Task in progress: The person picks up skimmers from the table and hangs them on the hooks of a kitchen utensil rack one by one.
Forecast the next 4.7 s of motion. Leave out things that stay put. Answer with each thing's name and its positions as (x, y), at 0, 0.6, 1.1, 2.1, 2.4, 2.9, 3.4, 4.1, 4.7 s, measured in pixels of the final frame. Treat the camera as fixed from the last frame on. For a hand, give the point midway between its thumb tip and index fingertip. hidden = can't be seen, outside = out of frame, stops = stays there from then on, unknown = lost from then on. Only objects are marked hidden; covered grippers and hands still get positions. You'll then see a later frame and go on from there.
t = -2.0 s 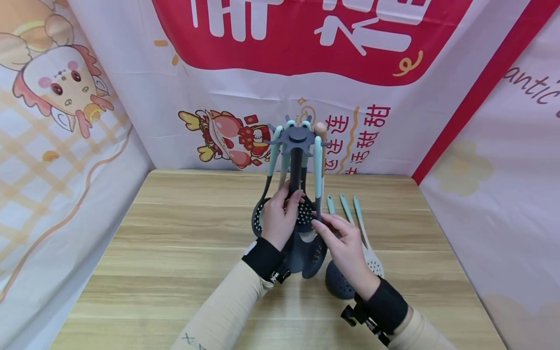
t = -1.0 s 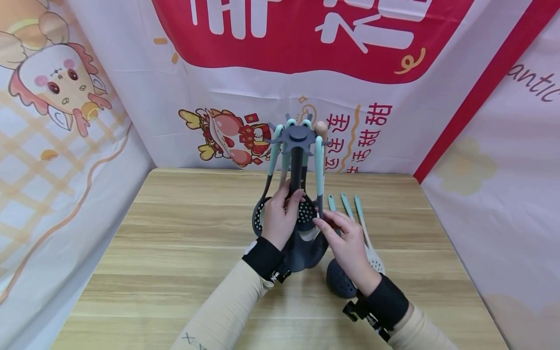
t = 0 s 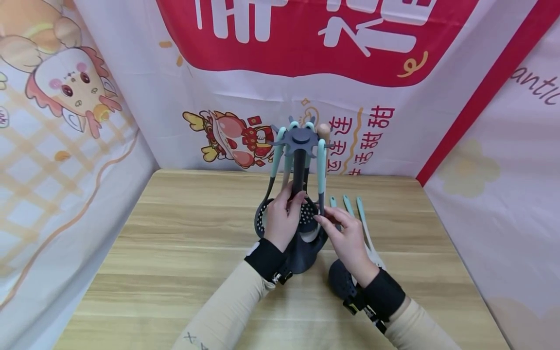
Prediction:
white skimmer with mint handle: (352, 214) (352, 214) (352, 214) (352, 214) (367, 239) (369, 241) (366, 237) (366, 240) (361, 238)
right hand: (313, 211) (319, 212) (345, 220) (358, 230) (357, 233) (352, 238) (352, 241) (355, 239) (349, 239)

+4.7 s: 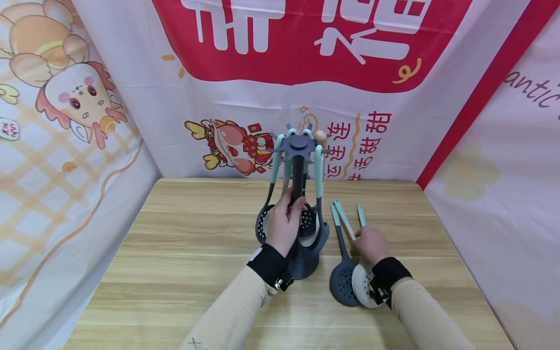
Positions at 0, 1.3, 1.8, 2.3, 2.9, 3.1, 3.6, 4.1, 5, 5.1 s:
right hand: (350, 243) (346, 239) (345, 237) (344, 235) (340, 233) stops

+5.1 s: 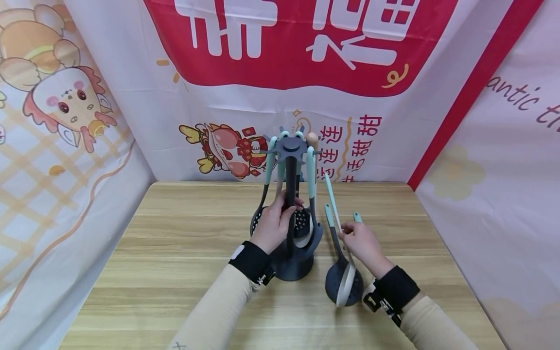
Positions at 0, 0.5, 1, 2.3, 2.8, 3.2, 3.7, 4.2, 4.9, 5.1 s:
white skimmer with mint handle: (340, 231) (341, 227) (341, 224) (342, 218) (341, 217) (339, 217) (337, 218) (333, 218) (326, 218) (327, 218)
right hand: (335, 230) (335, 226) (336, 224) (335, 218) (334, 219) (331, 221) (329, 222) (325, 223) (320, 227) (321, 227)

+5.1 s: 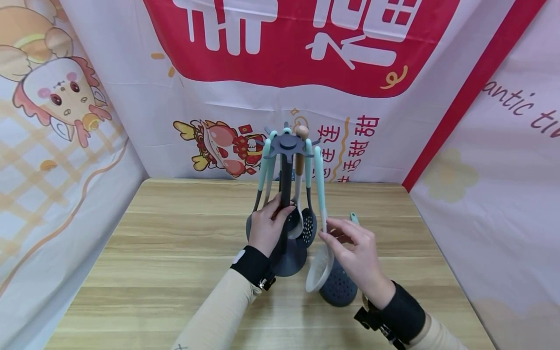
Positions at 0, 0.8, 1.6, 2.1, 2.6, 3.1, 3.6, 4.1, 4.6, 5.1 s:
white skimmer with mint handle: (324, 219) (323, 219) (318, 220) (313, 218) (308, 216) (308, 214) (307, 210) stops
right hand: (318, 228) (318, 229) (313, 229) (308, 228) (301, 224) (302, 220) (301, 215) (298, 217) (299, 220) (316, 214)

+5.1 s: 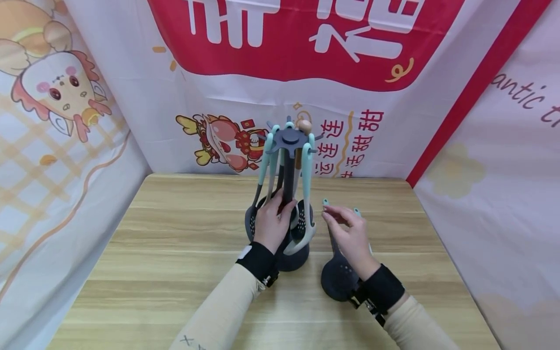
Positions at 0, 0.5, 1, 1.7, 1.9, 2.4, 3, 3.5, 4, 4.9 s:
white skimmer with mint handle: (370, 250) (370, 250) (370, 250) (368, 249) (367, 249) (362, 249) (359, 248) (360, 248) (361, 249) (362, 239)
right hand: (319, 210) (339, 214) (355, 222) (365, 230) (366, 234) (360, 242) (357, 249) (356, 251) (356, 252) (356, 241)

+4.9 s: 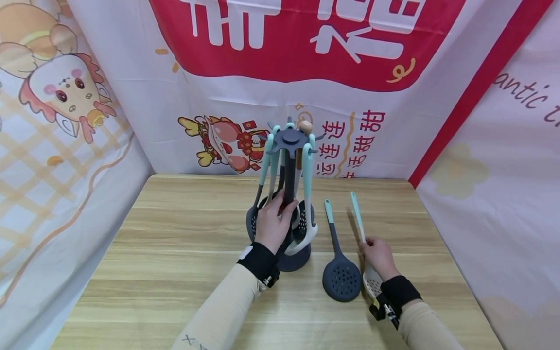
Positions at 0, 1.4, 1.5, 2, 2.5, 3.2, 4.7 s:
white skimmer with mint handle: (363, 239) (362, 231) (362, 231) (361, 231) (359, 230) (354, 228) (352, 223)
right hand: (358, 242) (358, 231) (358, 231) (352, 230) (350, 230) (345, 226) (340, 222)

